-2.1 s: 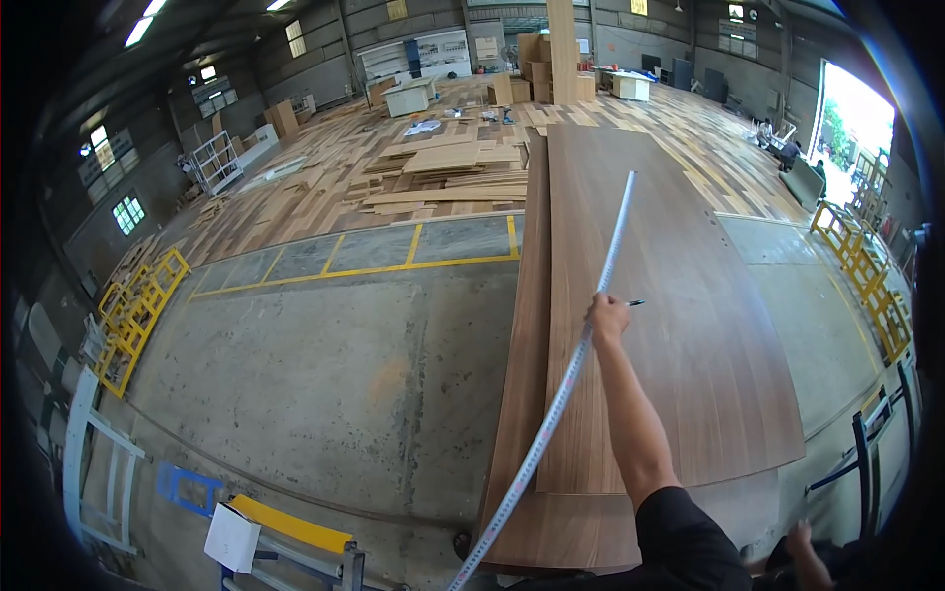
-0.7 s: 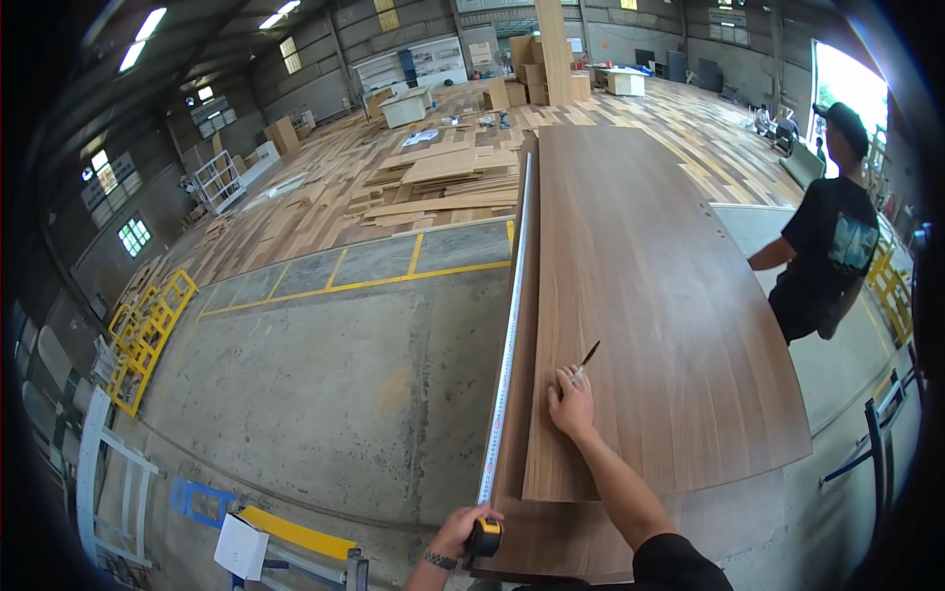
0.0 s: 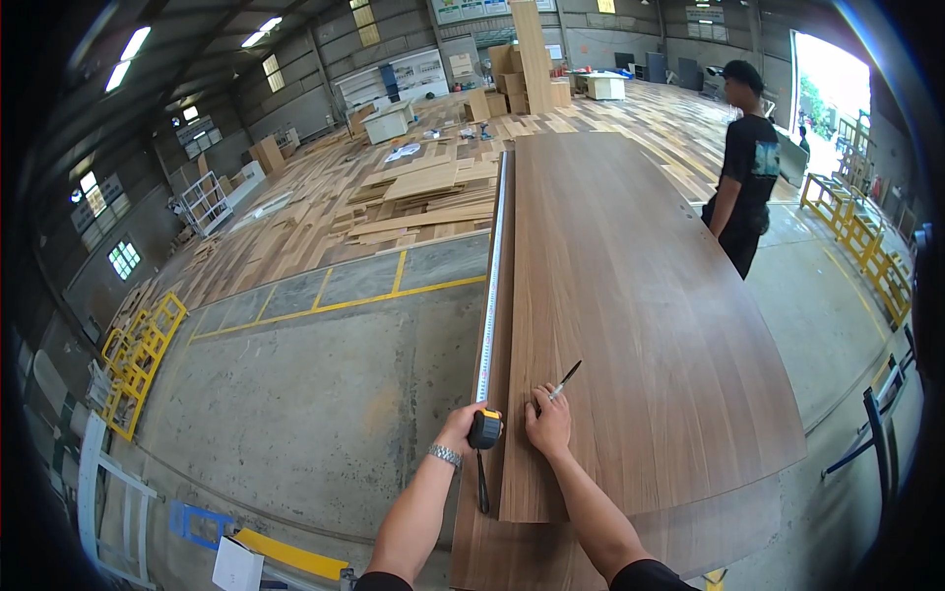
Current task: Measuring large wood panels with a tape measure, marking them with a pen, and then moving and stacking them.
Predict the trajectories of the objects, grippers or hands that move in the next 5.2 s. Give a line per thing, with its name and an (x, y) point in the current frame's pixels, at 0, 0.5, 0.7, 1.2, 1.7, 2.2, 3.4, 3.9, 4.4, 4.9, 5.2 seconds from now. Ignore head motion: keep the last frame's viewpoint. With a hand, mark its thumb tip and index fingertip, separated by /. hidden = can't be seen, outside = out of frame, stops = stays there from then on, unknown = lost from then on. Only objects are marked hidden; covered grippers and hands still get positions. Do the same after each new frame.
yellow and black tape measure: (486, 428) (489, 415) (484, 433) outside outside outside outside stops
left hand: (485, 401)/(497, 413) (484, 388)/(497, 399) (478, 406)/(492, 417) (465, 585)/outside outside (468, 588)/outside stops
right hand: (533, 406)/(535, 392) (533, 405)/(536, 393) (533, 403)/(534, 393) (539, 398)/(539, 388) (546, 398)/(545, 387) (550, 391)/(552, 381) stops

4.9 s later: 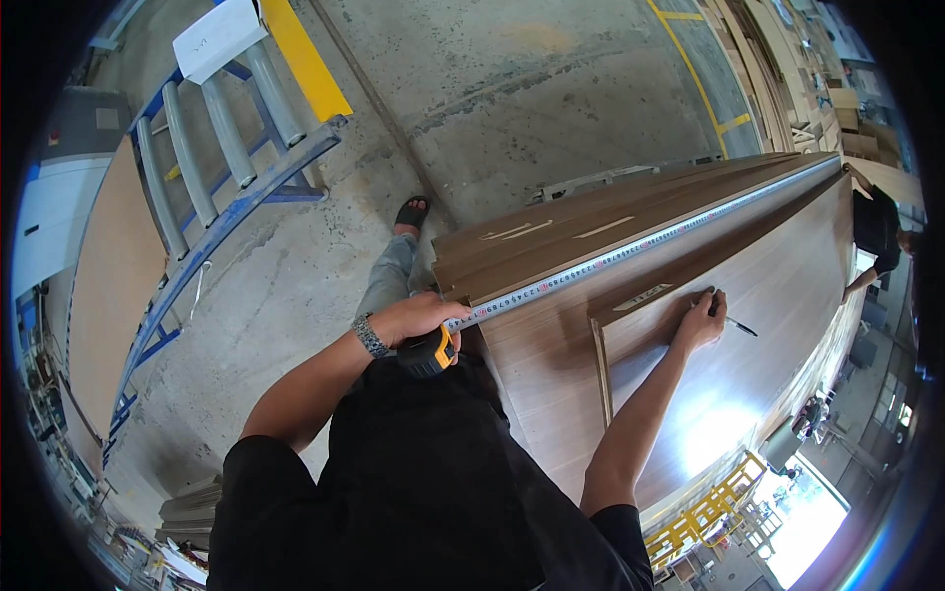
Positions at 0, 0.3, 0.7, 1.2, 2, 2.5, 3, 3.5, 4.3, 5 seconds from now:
yellow and black tape measure: (427, 352) (427, 351) (426, 350) (426, 350) (427, 350) (426, 350) (429, 351) (446, 350) (609, 249) (582, 235)
black and white pen: (740, 326) (739, 326) (740, 325) (741, 324) (740, 324) (739, 325) (740, 326) (748, 345) (724, 319) (723, 316)
left hand: (470, 311)/(460, 342) (469, 312)/(461, 342) (469, 312)/(463, 339) (469, 312)/(464, 338) (470, 312)/(463, 340) (469, 312)/(464, 339) (471, 313)/(466, 337) (484, 316)/(475, 344) (463, 310)/(448, 342) (455, 297)/(440, 327)

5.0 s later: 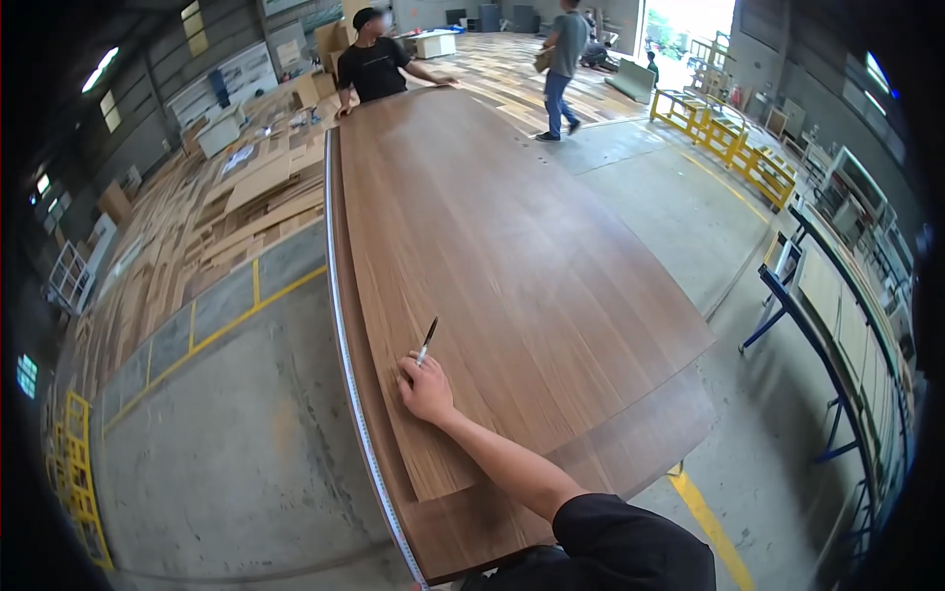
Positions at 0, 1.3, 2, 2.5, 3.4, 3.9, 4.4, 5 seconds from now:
yellow and black tape measure: (380, 485) (418, 586) outside outside (623, 590) outside (746, 514) hidden
left hand: (420, 579)/(445, 589) (410, 574)/(425, 569) outside outside outside outside (726, 518)/(730, 524) (716, 541)/(692, 579)
right hand: (403, 377)/(403, 365) (407, 372)/(407, 362) (381, 367)/(385, 368) unknown

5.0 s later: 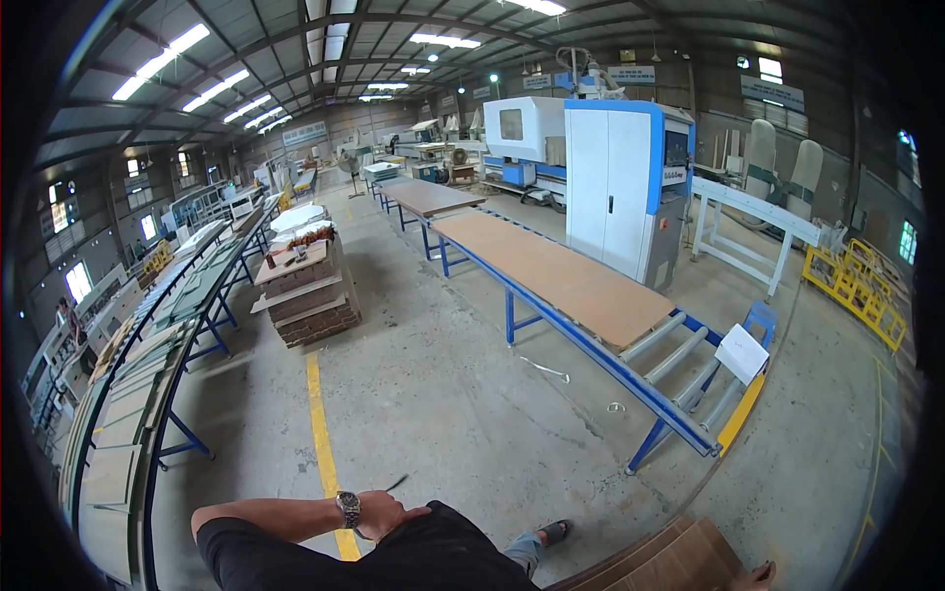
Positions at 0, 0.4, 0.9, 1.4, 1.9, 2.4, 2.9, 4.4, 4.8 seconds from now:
left hand: (394, 534)/(430, 506) (391, 537)/(427, 508) (388, 535)/(428, 508) (386, 534)/(429, 507) (395, 535)/(432, 508) (395, 535)/(429, 508) (391, 533)/(431, 508) (383, 532)/(422, 507) (413, 485)/(446, 474)
right hand: (768, 563)/(769, 564) (768, 562)/(769, 562) (769, 561)/(771, 560) (767, 563)/(768, 562) (768, 562)/(770, 561) (768, 563)/(770, 561) (777, 564)/(782, 565) (760, 582)/(772, 574) (772, 580)/(780, 574)

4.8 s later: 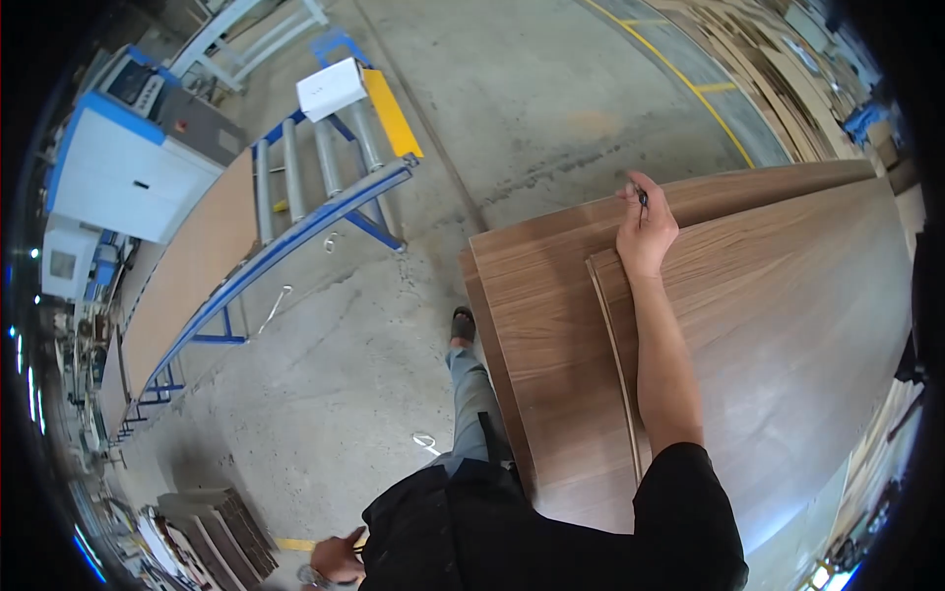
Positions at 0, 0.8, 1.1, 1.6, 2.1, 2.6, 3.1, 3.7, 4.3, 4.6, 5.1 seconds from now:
yellow and black tape measure: hidden (359, 277) (313, 283) (315, 285) (613, 360) (647, 337) (504, 377) (723, 296) (738, 295) (650, 324) (532, 363)
black and white pen: (642, 204) (425, 234) (405, 266) (526, 288) (815, 382) (813, 344) (769, 363) (755, 385) (755, 386) (759, 393) (764, 388)
left hand: (370, 553)/(357, 517) (372, 274)/(405, 219) (334, 303)/(376, 272) (361, 284)/(355, 301) (326, 362)/(320, 373) (421, 379)/(416, 378) (546, 354)/(529, 377) (753, 279)/(740, 297) (764, 282)/(755, 290) (689, 300)/(672, 318) (571, 329)/(547, 336)
right hand: (629, 195)/(629, 183) (378, 281)/(375, 250) (391, 277)/(407, 261) (500, 257)/(483, 271) (810, 332)/(795, 333) (806, 293)/(794, 297) (756, 316)/(768, 323) (737, 342)/(753, 349) (737, 344)/(752, 348) (740, 347)/(753, 352) (744, 344)/(754, 345)

